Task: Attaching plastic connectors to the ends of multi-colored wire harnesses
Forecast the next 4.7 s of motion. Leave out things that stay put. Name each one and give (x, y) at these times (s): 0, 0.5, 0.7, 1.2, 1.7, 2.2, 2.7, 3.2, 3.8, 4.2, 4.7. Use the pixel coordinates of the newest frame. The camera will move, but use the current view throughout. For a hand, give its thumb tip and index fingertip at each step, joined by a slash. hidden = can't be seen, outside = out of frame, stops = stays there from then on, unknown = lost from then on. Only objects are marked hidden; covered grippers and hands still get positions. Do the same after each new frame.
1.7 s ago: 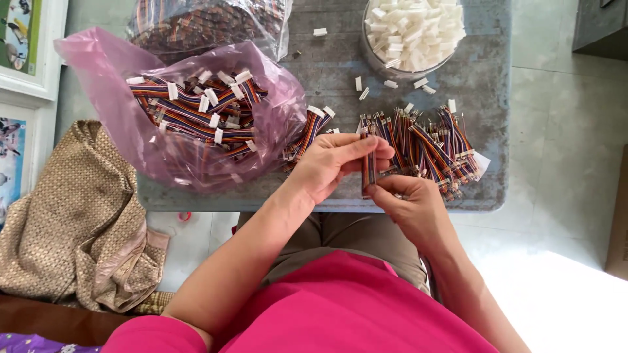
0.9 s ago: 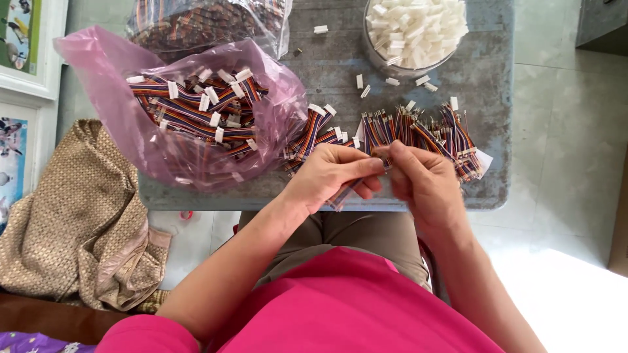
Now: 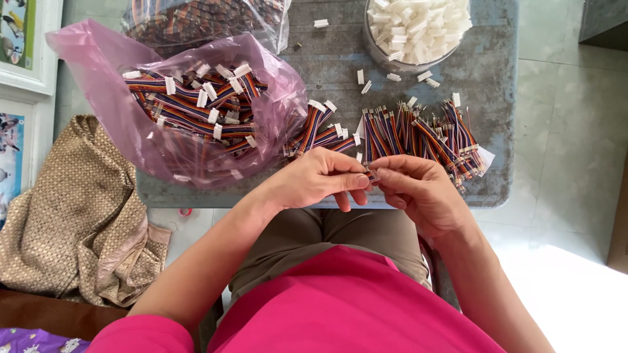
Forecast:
multi-colored ribbon wire harness: (343, 179) (340, 185) (339, 186) (338, 184) (341, 167) (339, 164) (335, 156) (313, 116) stops
multi-colored ribbon wire harness: hidden hidden hidden hidden hidden hidden hidden (441, 138) (378, 141) (375, 138) (369, 143)
small white plastic connector: hidden (378, 179) (378, 180) (374, 178) (372, 173) (367, 171) (362, 160) (326, 91) stops
left hand: (369, 182)/(371, 192) (366, 189)/(363, 198) (366, 188)/(362, 197) (363, 188)/(361, 195) (361, 182)/(367, 184) (358, 177)/(360, 184) (356, 167)/(357, 169) (368, 149)/(369, 151) (387, 132)/(398, 132) (386, 130)/(398, 124) (379, 133)/(390, 125)
right hand: (381, 173)/(373, 163) (381, 184)/(373, 168) (381, 184)/(373, 167) (379, 181)/(371, 165) (372, 176)/(372, 164) (364, 175)/(367, 163) (364, 169)/(365, 161) (451, 153)/(456, 161) (390, 175)/(388, 171) (385, 178)/(379, 175) (386, 173)/(383, 179)

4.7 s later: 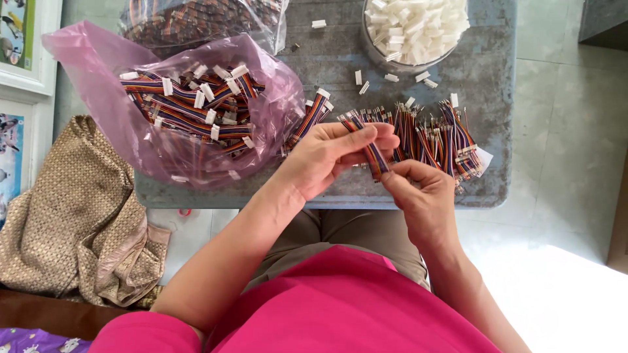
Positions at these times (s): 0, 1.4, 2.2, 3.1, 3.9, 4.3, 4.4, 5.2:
multi-colored ribbon wire harness: (367, 145) (352, 168) (339, 180) (333, 185) (341, 168) (339, 166) (338, 165) (324, 130)
small white plastic connector: hidden hidden (372, 179) (372, 179) (368, 175) (368, 171) (367, 170) (347, 134)
left hand: (377, 135)/(388, 128) (375, 162)/(380, 164) (363, 190)/(368, 197) (358, 188)/(361, 193) (358, 183)/(361, 189) (355, 175)/(353, 185) (355, 174)/(354, 185) (342, 134)/(343, 108)
right hand: (384, 175)/(382, 181) (392, 153)/(379, 135) (375, 186)/(366, 173) (376, 181)/(368, 168) (366, 184)/(368, 171) (366, 179)/(368, 168) (362, 176)/(365, 167) (468, 149)/(490, 144)

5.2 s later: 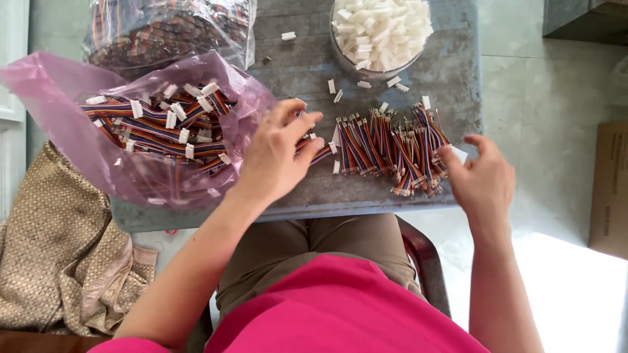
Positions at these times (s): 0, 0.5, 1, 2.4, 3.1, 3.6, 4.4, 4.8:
multi-colored ribbon wire harness: (299, 142) (285, 141) stops
multi-colored ribbon wire harness: hidden (445, 133) (369, 144) (334, 195) (334, 188) (332, 188) (323, 194) (320, 190)
small white plastic connector: (324, 144) (309, 122) stops
left hand: (320, 144)/(319, 118) (349, 155)/(350, 153) (374, 160)/(374, 157) (358, 176)/(365, 179) (357, 174)/(357, 173) (353, 175)/(358, 173) (348, 192)/(353, 190) (348, 191)/(353, 188)
right hand: (444, 149)/(465, 142) (460, 139)/(458, 148) (381, 175)/(366, 172) (363, 150)/(353, 161) (370, 155)/(351, 158) (371, 151)/(349, 156) (352, 190)/(340, 182) (353, 187)/(343, 178)

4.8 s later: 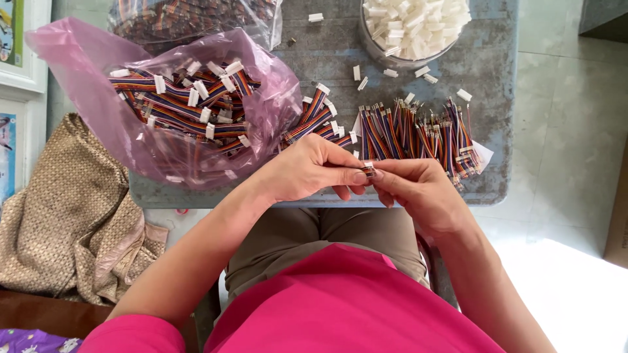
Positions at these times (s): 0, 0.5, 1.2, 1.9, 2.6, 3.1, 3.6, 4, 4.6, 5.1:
multi-colored ribbon wire harness: (339, 177) (332, 180) (331, 178) (340, 161) (335, 164) (337, 163) (334, 162) (333, 163) (338, 151) (342, 157)
left hand: (368, 180)/(372, 178) (361, 184)/(364, 182) (359, 183)/(363, 184) (358, 177)/(365, 181) (352, 176)/(358, 184) (356, 173)/(352, 184) (350, 171)/(345, 178) (351, 164)/(349, 169) (356, 157)/(356, 137) (354, 167)/(348, 164)
right hand: (373, 177)/(362, 167) (382, 175)/(374, 162) (380, 177)/(375, 163) (371, 174)/(372, 163) (368, 174)/(366, 166) (363, 169)/(363, 163) (355, 173)/(357, 164) (360, 168)/(360, 159) (367, 158)/(366, 151) (365, 160)/(364, 154)

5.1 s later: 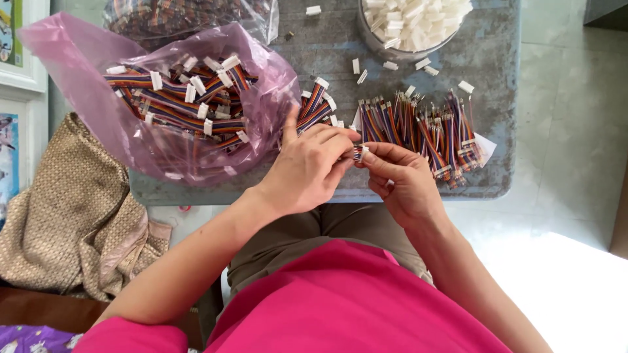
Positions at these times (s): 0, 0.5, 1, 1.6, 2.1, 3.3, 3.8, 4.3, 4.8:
multi-colored ribbon wire harness: (339, 152) (341, 148) (326, 113) (320, 111) stops
multi-colored ribbon wire harness: hidden hidden (459, 119) (408, 119) (382, 125) (358, 165) (343, 173) (342, 173) (341, 178)
small white plastic connector: (364, 153) (367, 152) (348, 104) stops
left hand: (351, 162)/(345, 159) (351, 162)/(350, 155) (349, 142)/(352, 120) (415, 128)/(421, 134) (394, 139)/(402, 140) (381, 157)/(386, 158) (365, 176)/(372, 175) (367, 175)/(371, 170) (363, 186)/(370, 182)
right hand: (362, 155)/(362, 149) (369, 156)/(369, 145) (461, 142)/(477, 141) (419, 156)/(410, 162) (387, 164)/(380, 168) (393, 135)/(379, 129) (375, 166)/(369, 149) (373, 180)/(368, 156) (372, 186)/(366, 169)

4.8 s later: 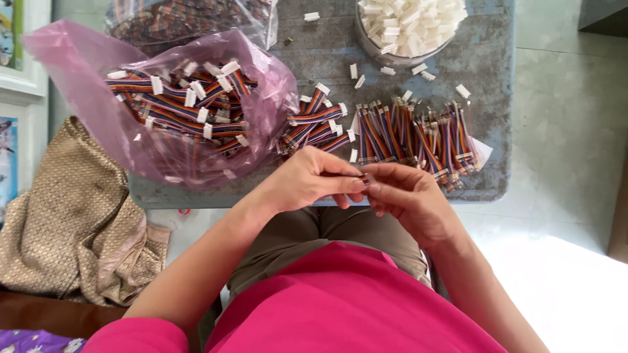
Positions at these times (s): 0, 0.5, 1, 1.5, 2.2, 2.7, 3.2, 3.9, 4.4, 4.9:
multi-colored ribbon wire harness: (339, 180) (340, 180) (336, 187) (334, 184) (339, 175) (339, 169) (338, 168) (315, 115) stops
multi-colored ribbon wire harness: hidden hidden hidden hidden hidden hidden hidden (462, 131) (448, 139) (385, 137)
small white plastic connector: (372, 179) (375, 179) (376, 182) (375, 180) (372, 183) (367, 179) (367, 173) (343, 107) stops
left hand: (361, 188)/(367, 185) (369, 187)/(372, 183) (364, 192)/(365, 190) (363, 189)/(363, 189) (361, 188)/(367, 185) (361, 188)/(363, 190) (359, 181)/(359, 191) (329, 125)/(333, 108) (372, 159)/(378, 155) (393, 167)/(399, 162)
right hand: (369, 188)/(364, 172) (372, 189)/(366, 175) (381, 185)/(373, 173) (381, 185)/(373, 170) (375, 184)/(370, 170) (365, 185)/(366, 172) (365, 178)/(366, 167) (473, 147)/(470, 146) (444, 158)/(442, 164) (386, 174)/(374, 170)

